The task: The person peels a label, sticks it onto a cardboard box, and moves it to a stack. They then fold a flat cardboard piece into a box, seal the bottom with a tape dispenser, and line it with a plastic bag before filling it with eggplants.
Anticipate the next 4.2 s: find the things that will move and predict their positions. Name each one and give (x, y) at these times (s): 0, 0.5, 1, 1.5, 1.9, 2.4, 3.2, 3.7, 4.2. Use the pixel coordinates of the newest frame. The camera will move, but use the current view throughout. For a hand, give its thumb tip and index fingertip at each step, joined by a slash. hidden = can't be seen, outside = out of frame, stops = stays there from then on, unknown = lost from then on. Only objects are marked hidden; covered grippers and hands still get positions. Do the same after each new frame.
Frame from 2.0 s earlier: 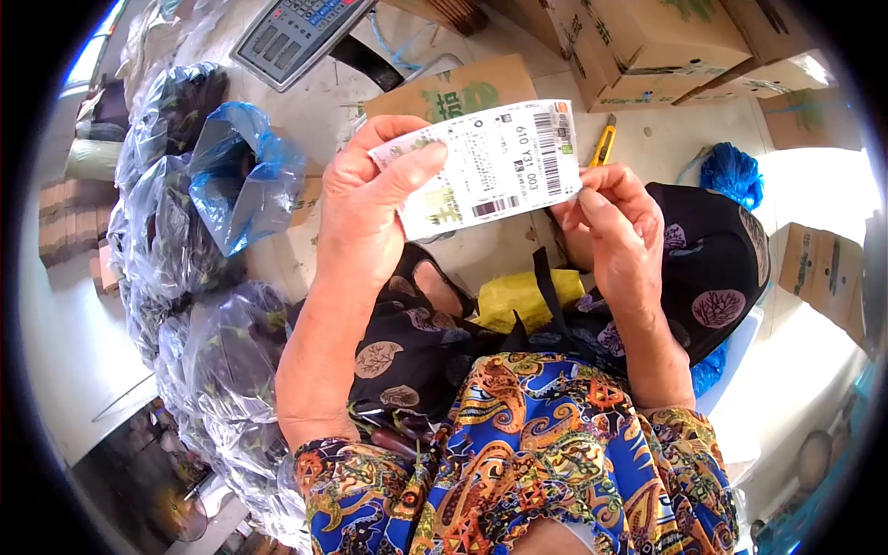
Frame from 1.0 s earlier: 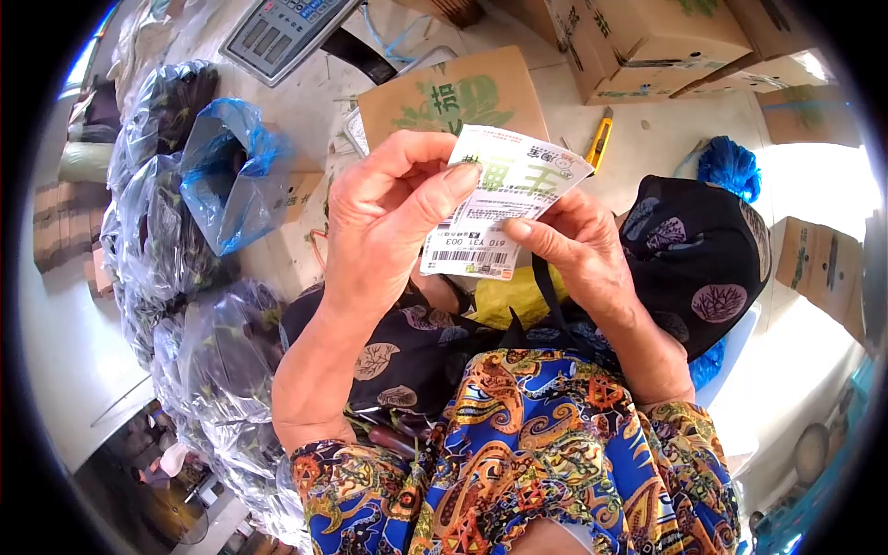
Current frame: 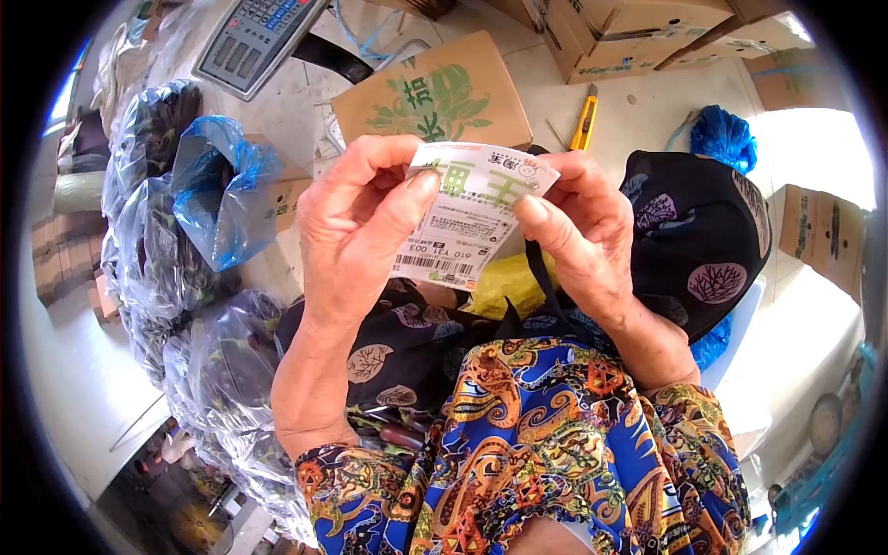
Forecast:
white printed shipping label: (465, 211) (449, 141) (513, 160) (476, 143) (485, 147) (481, 147) (488, 152) (533, 169) (493, 147)
left hand: (425, 178)/(427, 154) (479, 202)/(495, 175) (487, 188)/(497, 158) (479, 203)/(502, 176) (494, 207)/(509, 177) (483, 206)/(507, 179) (481, 205)/(508, 179) (466, 212)/(510, 180) (493, 209)/(506, 177)
right hand: (520, 201)/(520, 181) (518, 177)/(516, 180) (532, 187)/(496, 178) (547, 213)/(516, 213) (543, 214)/(513, 215) (540, 221)/(511, 224) (534, 212)/(515, 222) (529, 212)/(515, 212) (540, 220)/(506, 211)

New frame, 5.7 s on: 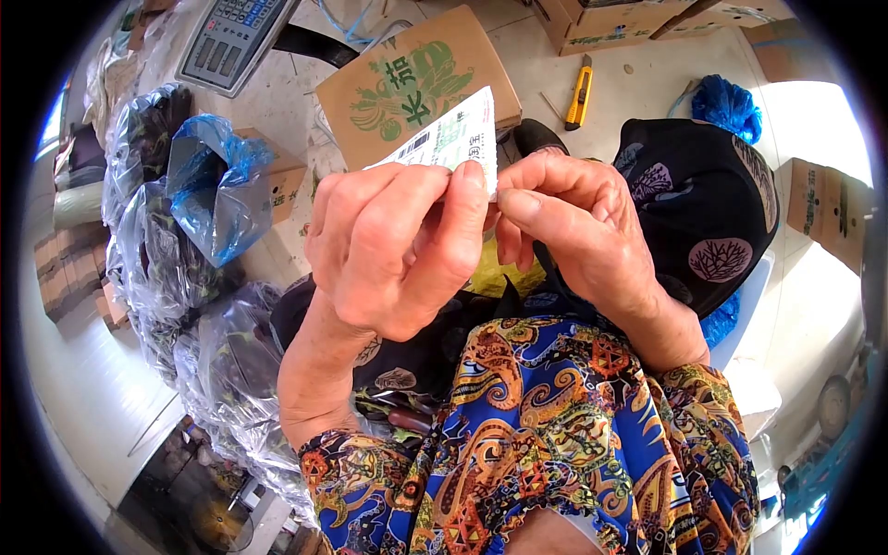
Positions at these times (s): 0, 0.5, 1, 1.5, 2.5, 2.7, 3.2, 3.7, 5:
white printed shipping label: (451, 143) (452, 143) (451, 141) (450, 141) (496, 163) (499, 159) (401, 130) (378, 137) (389, 144)
white label backing paper: hidden hidden hidden hidden hidden hidden (452, 140) (421, 136) (407, 176)
left hand: (453, 187)/(475, 179) (454, 188)/(475, 176) (453, 185)/(475, 177) (442, 187)/(480, 176) (462, 195)/(475, 163) (459, 191)/(464, 165) (335, 130)/(364, 119) (334, 143)/(354, 131) (332, 163)/(352, 153)
right hand: (509, 189)/(484, 216) (507, 189)/(482, 217) (503, 196)/(482, 216) (505, 196)/(484, 215) (498, 199)/(490, 189) (493, 201)/(491, 187) (518, 150)/(506, 158) (437, 209)/(436, 131) (442, 159)/(440, 150)

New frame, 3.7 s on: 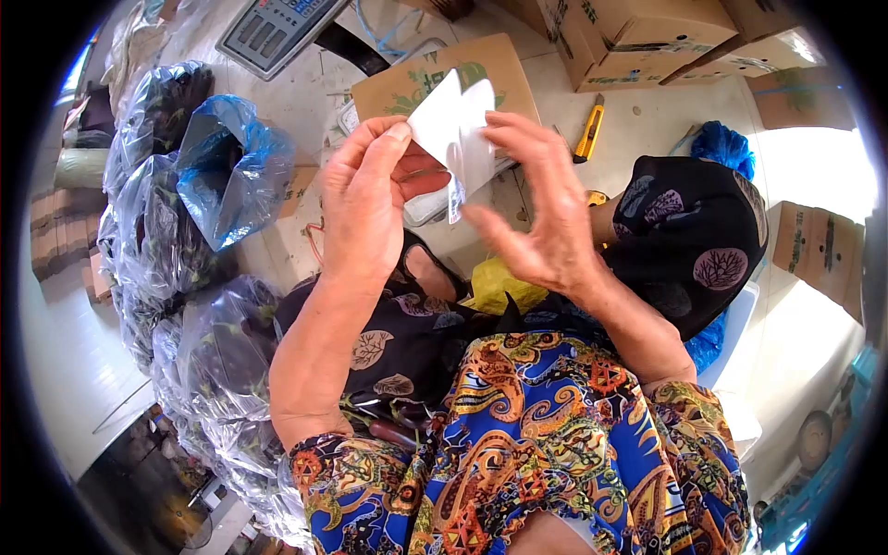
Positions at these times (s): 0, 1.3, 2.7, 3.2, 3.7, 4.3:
white label backing paper: (476, 139) (452, 174) (469, 102) (463, 86) (451, 86) (445, 80)
left hand: (397, 129)/(415, 123) (395, 144)/(413, 141) (380, 144)/(393, 127) (389, 151)/(400, 137) (408, 165)/(417, 152) (406, 165)/(415, 154)
right hand: (480, 206)/(495, 135) (480, 166)/(478, 158) (450, 81)/(461, 81) (465, 74)/(452, 64) (461, 75)/(442, 57) (458, 61)/(441, 49)

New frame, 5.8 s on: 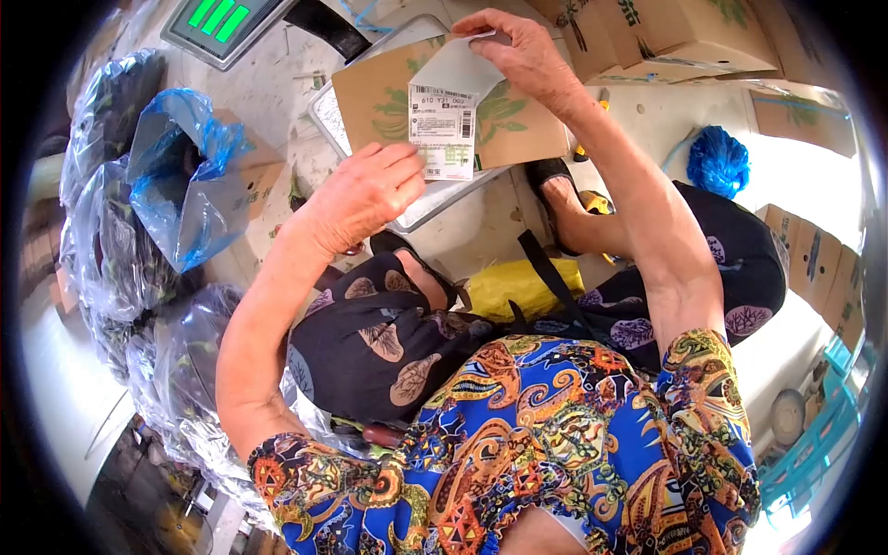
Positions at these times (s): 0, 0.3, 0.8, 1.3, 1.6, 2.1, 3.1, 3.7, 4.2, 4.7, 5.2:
white printed shipping label: (443, 132) (444, 130) (452, 133) (450, 137) (460, 128) (460, 127) (452, 134) (444, 126) (402, 155) (545, 394) hidden
white label backing paper: (462, 67) (469, 31) (512, 2) hidden hidden hidden hidden hidden hidden hidden hidden
closed cardboard box with green print: (450, 105) (450, 105) (450, 105) (450, 105) (450, 105) (450, 105) (453, 108) (454, 109) (421, 96) (632, 45) hidden
left hand: (399, 194)/(412, 181) (416, 198)/(436, 166) (464, 135)/(473, 67) (458, 116)/(443, 58) (461, 151)/(457, 93) (467, 165)/(454, 100) (459, 96)/(449, 53) (377, 165)/(376, 136) (299, 239)/(287, 190) (384, 313)/(336, 272) unknown
right hand: (480, 47)/(457, 31) (476, 3)/outside outside (613, 58)/(592, 47) (557, 82)/(556, 68) (558, 72)/(562, 72) (561, 77)/(560, 76) (528, 100)/(514, 91) (555, 108)/(536, 81) (783, 290)/(824, 225) unknown

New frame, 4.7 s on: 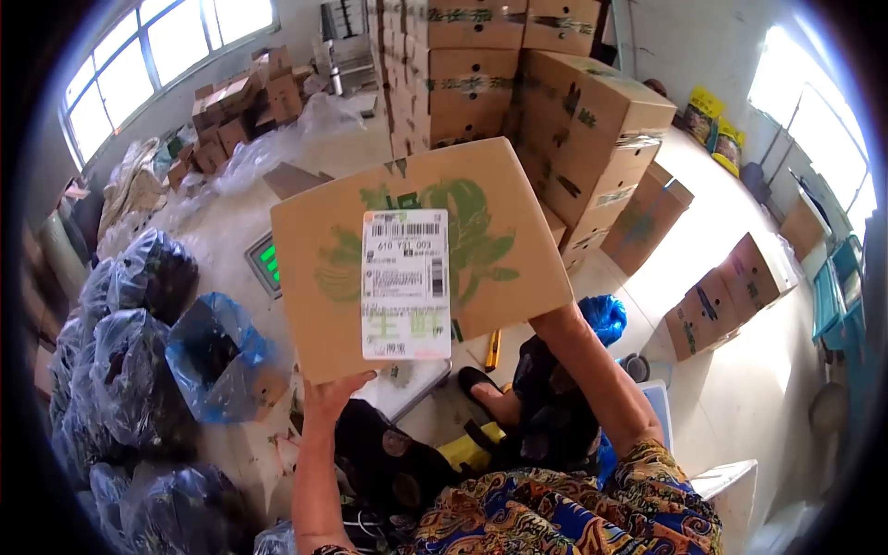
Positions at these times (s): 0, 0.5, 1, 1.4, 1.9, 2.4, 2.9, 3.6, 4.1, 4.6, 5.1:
white printed shipping label: (407, 284) (415, 131) outside (461, 32) (477, 60) (487, 24) hidden hidden hidden hidden hidden
closed cardboard box with green print: (419, 257) (448, 113) (466, 1) (469, 34) (482, 62) (488, 31) outside outside outside outside hidden
left hand: (375, 378)/(357, 353) (388, 258)/(363, 225) (413, 85)/(395, 62) (417, 117)/(404, 96) (432, 144)/(418, 120) (432, 98)/(415, 81) outside outside outside outside (377, 273)/(376, 266)
right hand: (511, 284)/(506, 256) (601, 125)/(583, 89) (555, 58)/(564, 30) (593, 94)/(581, 66) (605, 128)/(571, 101) (574, 88)/(570, 71) outside outside (537, 6)/outside (497, 192)/(492, 188) (491, 300)/(487, 296)

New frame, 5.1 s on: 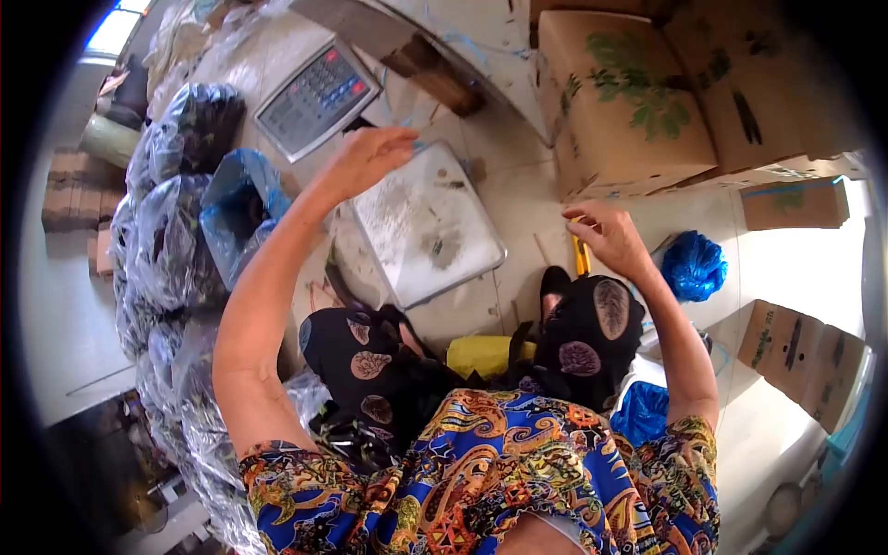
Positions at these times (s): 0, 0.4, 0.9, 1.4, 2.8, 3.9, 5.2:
foldable flat cardboard carton: (465, 49) (465, 49) (465, 49) (459, 46) (366, 303) (370, 229) (377, 229)
left hand: (407, 154)/(412, 137) (342, 308)/(343, 291) (393, 362)/(393, 355) (394, 363)/(394, 358) (262, 233)/(257, 204) (259, 196)/(241, 172) (257, 244)/(256, 217)
right hand: (574, 227)/(571, 215) (630, 272)/(631, 269) (588, 246)/(589, 238) (504, 83)/(514, 77) (507, 346)/(508, 325) (479, 147)/(486, 141) (392, 248)/(362, 227)

